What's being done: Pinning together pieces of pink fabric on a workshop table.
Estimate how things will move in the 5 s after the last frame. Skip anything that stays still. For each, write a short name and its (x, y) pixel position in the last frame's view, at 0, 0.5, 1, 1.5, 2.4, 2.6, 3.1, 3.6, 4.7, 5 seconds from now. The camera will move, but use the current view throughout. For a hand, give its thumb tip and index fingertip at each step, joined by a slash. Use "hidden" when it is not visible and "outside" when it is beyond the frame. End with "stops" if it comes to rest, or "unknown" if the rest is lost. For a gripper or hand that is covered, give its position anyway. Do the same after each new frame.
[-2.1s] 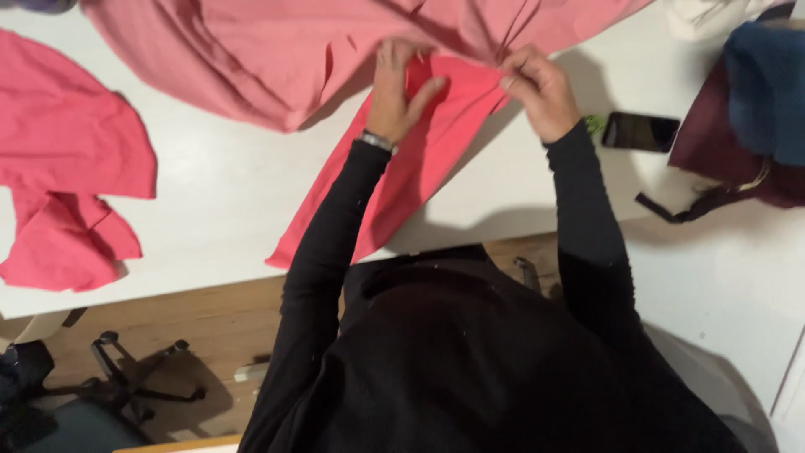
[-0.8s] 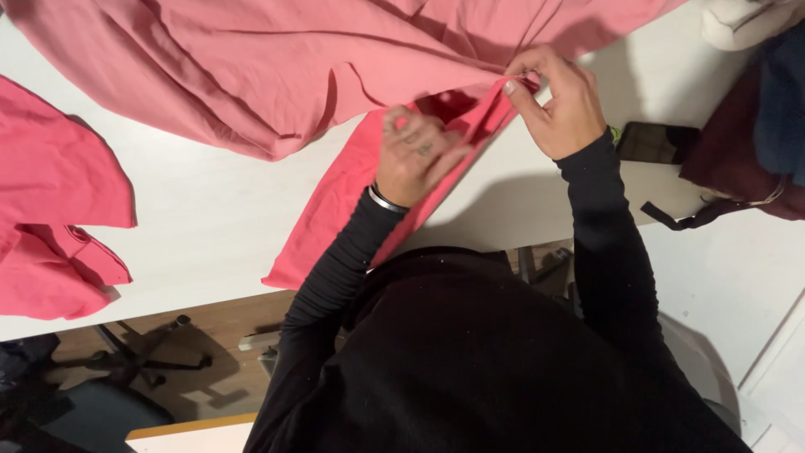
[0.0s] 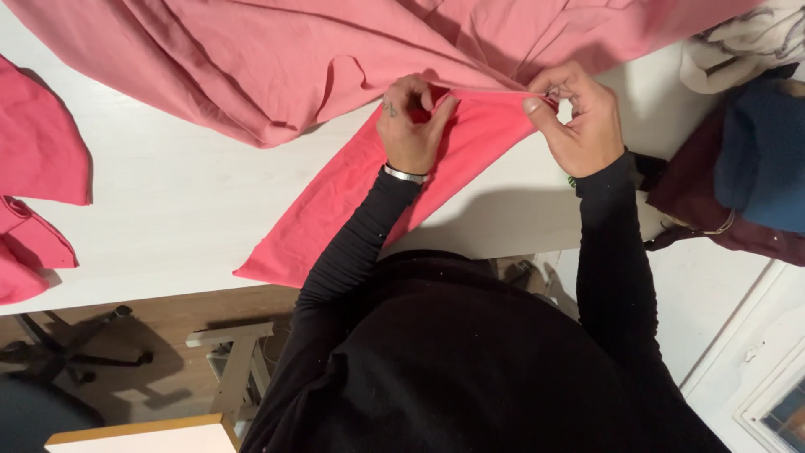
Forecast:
bright coral-pink fabric piece: (371, 179) (414, 177) (460, 255) (442, 196) (446, 199) (448, 205) (452, 199) (455, 195) (454, 190) (457, 185)
large light pink garment: (358, 48) (373, 44) (457, 118) (400, 104) (386, 109) (382, 114) (376, 113) (379, 111) (370, 109) (370, 103)
left hand: (448, 97)/(425, 88) (437, 106)/(427, 89) (444, 222)/(431, 223) (413, 147)/(410, 153) (427, 160)/(429, 149) (437, 171)/(441, 156) (462, 174)/(459, 144) (459, 163)/(456, 153) (446, 151)/(442, 143) (440, 142)/(435, 138)
right hand: (529, 103)/(536, 95) (531, 105)/(540, 96) (600, 201)/(621, 191) (496, 151)/(501, 144) (490, 167)/(492, 161) (497, 178)/(498, 170) (494, 172)/(495, 160) (492, 160)/(492, 146) (493, 148)/(495, 142) (525, 153)/(532, 128)

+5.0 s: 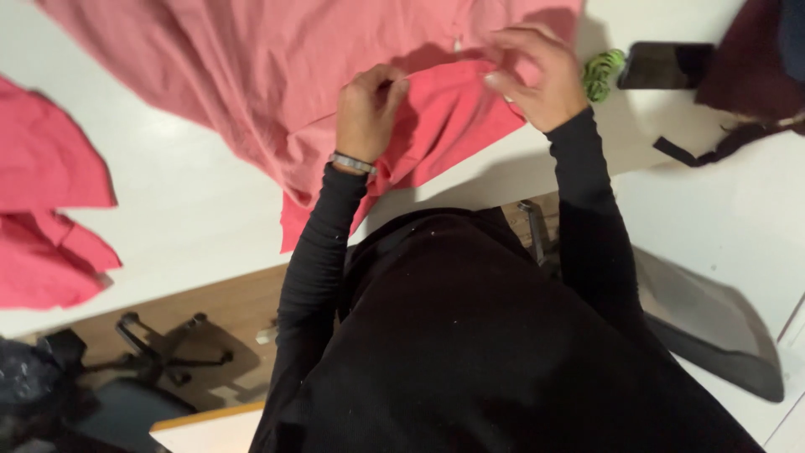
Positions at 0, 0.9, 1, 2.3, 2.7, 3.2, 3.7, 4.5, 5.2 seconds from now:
bright coral-pink fabric piece: (434, 126) (443, 118) (444, 117) (420, 130) (417, 132) (420, 134) (420, 141) (414, 132) (406, 160)
large light pink garment: (327, 57) (336, 1) outside (349, 39) (349, 35) (352, 30) (351, 34) (362, 33) (378, 56)
small sewing pin: hidden (618, 82) (617, 86) (428, 91) (425, 95) (418, 93) (414, 93) hidden hidden
left hand: (406, 83)/(402, 81) (394, 81)/(392, 84) (394, 81)/(392, 84) (402, 90)/(401, 92) (400, 92)/(400, 91) (403, 96)/(403, 80) (407, 99)/(407, 97) (343, 86)/(335, 68) (340, 151)/(327, 132)
right hand: (498, 76)/(499, 46) (617, 90)/(627, 81) (614, 91)/(625, 83) (435, 96)/(439, 87) (434, 101)/(440, 91) (431, 92)/(430, 84) (427, 97)/(423, 84) (458, 67)/(461, 65) (483, 83)/(481, 82)

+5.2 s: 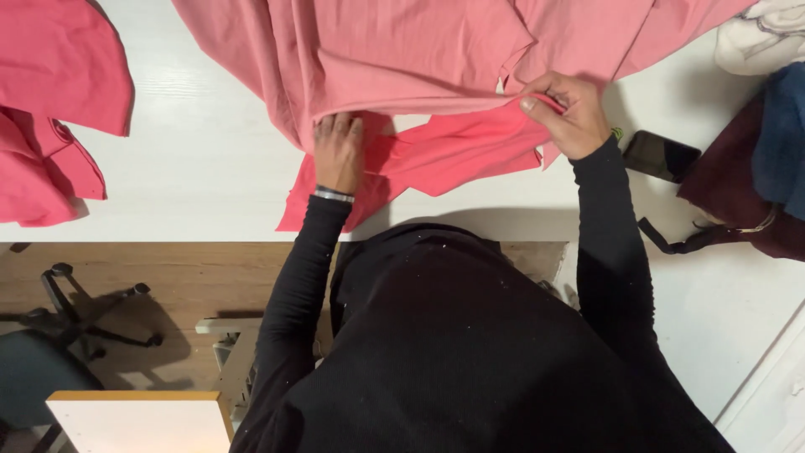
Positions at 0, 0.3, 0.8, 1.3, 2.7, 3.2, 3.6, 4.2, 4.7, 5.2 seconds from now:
bright coral-pink fabric piece: (434, 154) (435, 150) (449, 152) (470, 119) (450, 117) (457, 108) (451, 101) (458, 99) (461, 104) (462, 97)
large light pink garment: (434, 53) (443, 48) (436, 44) (416, 8) (409, 12) (410, 18) (426, 11) (408, 5) (399, 13) (406, 4)
left hand: (366, 134)/(360, 112) (376, 136)/(369, 123) (302, 96)/(298, 112) (459, 55)/(462, 34) (422, 72)/(430, 46) (418, 124)/(416, 86) (403, 12)/outside outside (401, 46)/(391, 33) (413, 27)/(389, 5)
right hand: (523, 101)/(522, 99) (523, 102)/(524, 101) (571, 88)/(561, 87) (518, 36)/(516, 34) (547, 32)/(545, 35) (548, 35)/(550, 33) (548, 35)/(548, 31) outside (525, 4)/outside (532, 1)/outside

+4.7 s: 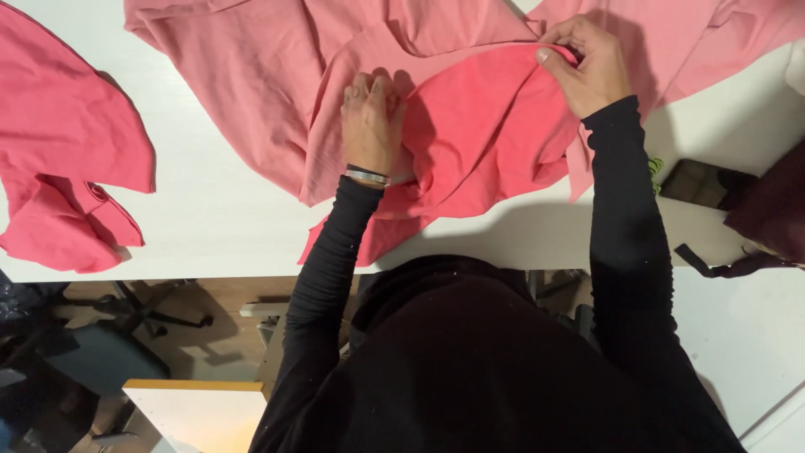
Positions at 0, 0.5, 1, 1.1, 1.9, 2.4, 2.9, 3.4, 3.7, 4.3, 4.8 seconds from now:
bright coral-pink fabric piece: (472, 138) (473, 134) (474, 136) (474, 136) (473, 135) (466, 135) (478, 137) (463, 130) (463, 130) (463, 130) (449, 130)
large light pink garment: (402, 44) (411, 31) (412, 34) (412, 35) (411, 30) (418, 27) (408, 29) (340, 79) (340, 79) (340, 79) (319, 48)
left hand: (404, 102)/(393, 91) (417, 77)/(389, 58) (415, 77)/(392, 61) (415, 78)/(391, 61) (420, 83)/(397, 64) (415, 82)/(392, 62) (416, 80)/(391, 66) (293, 130)/(271, 112) (229, 206)/(206, 193) (253, 223)/(248, 209) (377, 78)/(361, 69)
right hand: (542, 51)/(548, 40) (551, 45)/(555, 34) (553, 55)/(561, 44) (560, 51)/(566, 42) (520, 47)/(528, 20) (484, 58)/(477, 37) (620, 50)/(639, 28) (599, 152)/(615, 139) (524, 214)/(534, 201) (512, 237)/(518, 224) (505, 52)/(514, 38)

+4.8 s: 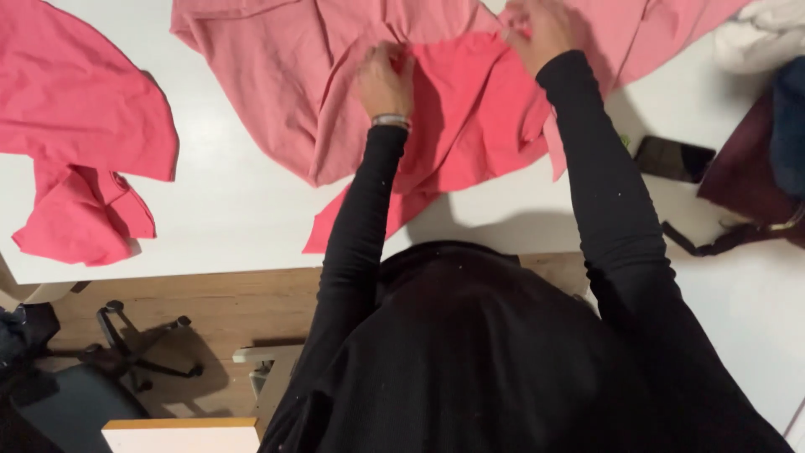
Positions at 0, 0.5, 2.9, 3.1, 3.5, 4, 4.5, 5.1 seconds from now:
bright coral-pink fabric piece: (468, 116) (465, 117) hidden (398, 97) (435, 162) (497, 194) (408, 196) (410, 170)
large light pink garment: (352, 53) (373, 50) (522, 7) (551, 10) (521, 40) (515, 90) (432, 102) (430, 93)
left hand: (410, 53)/(397, 46) (396, 70)/(380, 59) unknown
right hand: (518, 26)/(525, 12) (512, 24)/(514, 13) (567, 12)/(578, 23) (511, 55)/(539, 22) (547, 102)/(580, 53) (650, 139)/(678, 139) (497, 201)/(501, 188) (532, 125)/(528, 117)

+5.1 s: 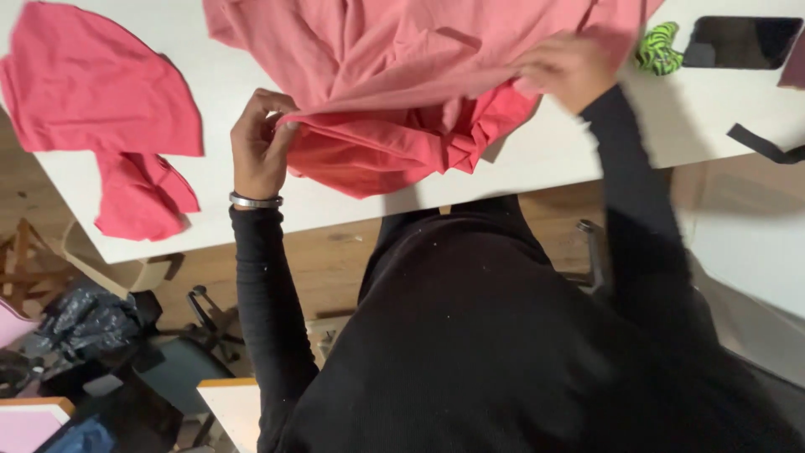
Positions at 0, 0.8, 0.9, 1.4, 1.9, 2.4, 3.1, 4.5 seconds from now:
bright coral-pink fabric piece: (396, 145) (381, 124) (396, 128) (414, 115) (410, 117) (453, 146) (381, 127) (390, 92)
large light pink garment: (409, 53) (437, 18) (435, 13) (415, 4) (424, 21) (425, 65) (418, 8) outside
left hand: (294, 113)/(290, 105) (307, 87)/(304, 80) (315, 119)/(313, 110) (322, 129)/(314, 125) (330, 146)/(319, 140) (372, 190)/(373, 174) (280, 90)/(269, 78) (297, 53)/(292, 50)
right hand: (521, 69)/(515, 60) (454, 127)/(458, 112) (487, 96)/(494, 76) (457, 26)/(465, 9) (476, 47)/(483, 17) (484, 157)/(472, 150) outside outside

